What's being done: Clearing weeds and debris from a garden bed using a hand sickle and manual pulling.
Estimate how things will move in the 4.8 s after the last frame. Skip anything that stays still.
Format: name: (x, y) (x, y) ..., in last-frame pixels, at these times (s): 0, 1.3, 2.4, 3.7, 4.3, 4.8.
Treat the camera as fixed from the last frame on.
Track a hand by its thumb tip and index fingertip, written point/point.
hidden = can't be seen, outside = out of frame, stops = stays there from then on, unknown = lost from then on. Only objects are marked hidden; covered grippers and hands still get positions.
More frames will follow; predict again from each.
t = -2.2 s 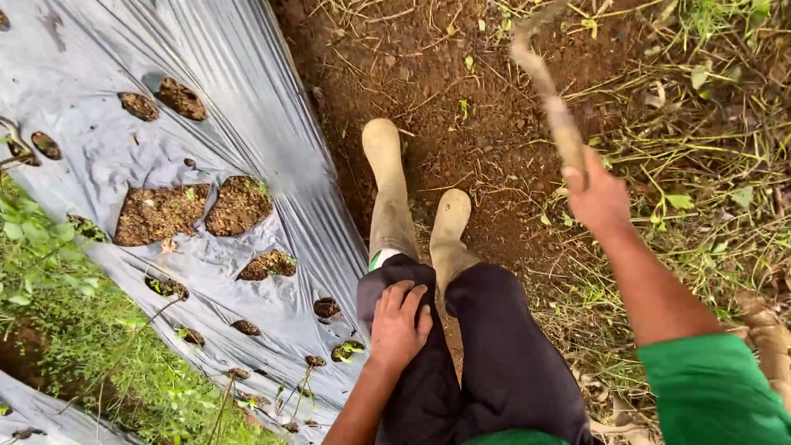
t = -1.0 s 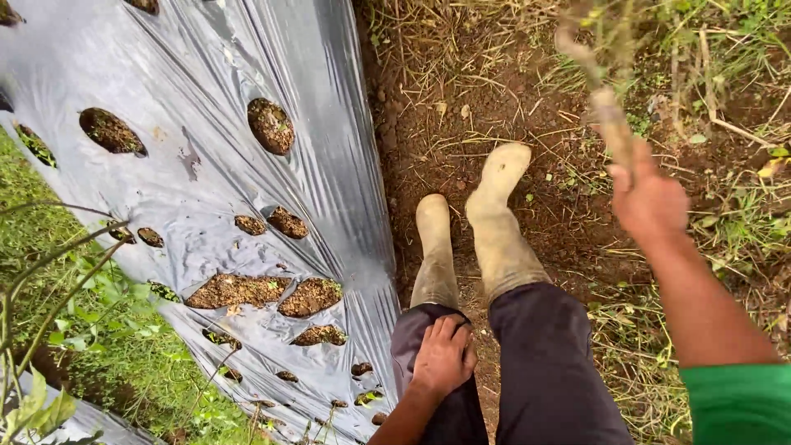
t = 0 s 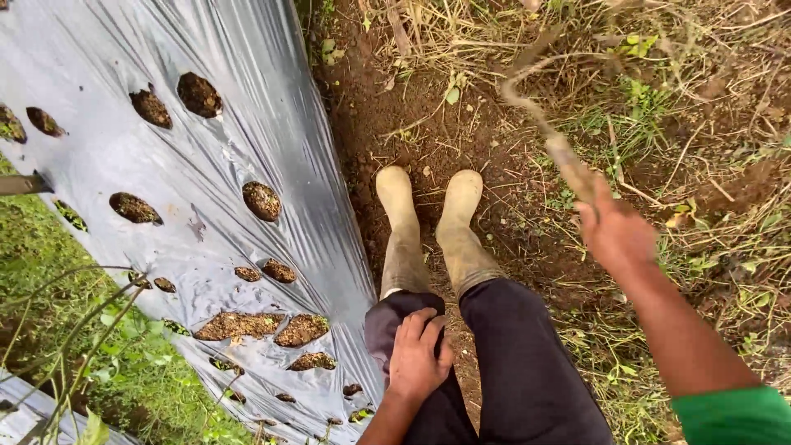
hand sickle with wooden handle: (555, 142) (446, 37) outside hidden outside outside
bunch of dry weeds and stalks: (507, 31) (507, 31) outside hidden outside outside
left hand: (447, 338)/(444, 320) (406, 269)/(407, 250) (440, 248)/(434, 235) (426, 136)/(424, 106) (367, 30)/(372, 21) outside
right hand: (579, 196)/(577, 161) (481, 97)/(494, 83) outside unknown

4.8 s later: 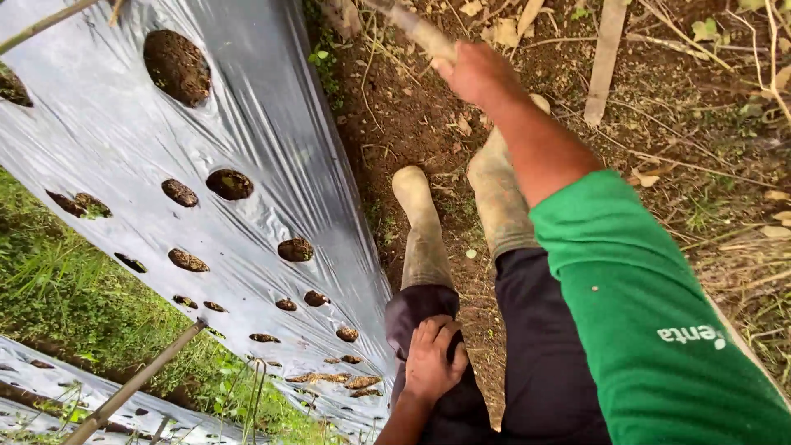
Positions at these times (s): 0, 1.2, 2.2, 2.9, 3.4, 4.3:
hand sickle with wooden handle: (410, 25) (653, 28) outside hidden hidden hidden
left hand: (460, 353)/(459, 332) (462, 232)/(459, 198) (316, 57)/(319, 24) unknown
right hand: (445, 76)/(462, 74) (681, 127)/(676, 134) outside unknown

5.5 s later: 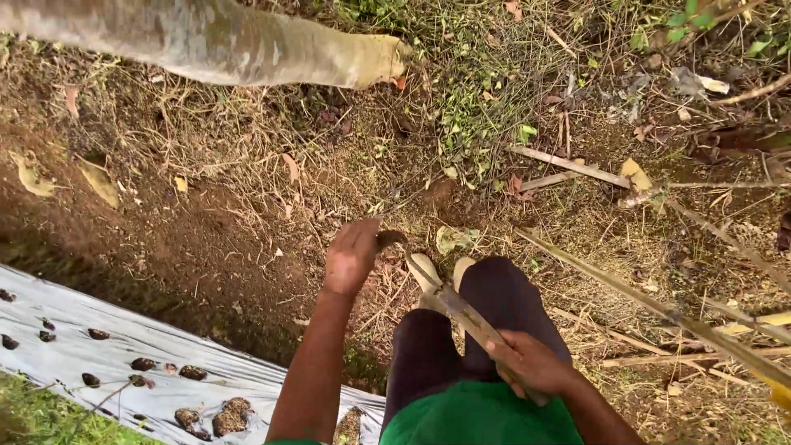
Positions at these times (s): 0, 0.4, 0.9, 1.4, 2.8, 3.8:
hand sickle with wooden handle: (445, 294) (505, 92) outside outside outside outside
left hand: (391, 236)/(387, 222) (367, 176)/(377, 158) (406, 78)/(410, 73) (412, 62)/(411, 66) outside outside
right hand: (487, 340)/(490, 357) (496, 157)/(493, 169) outside outside outside outside

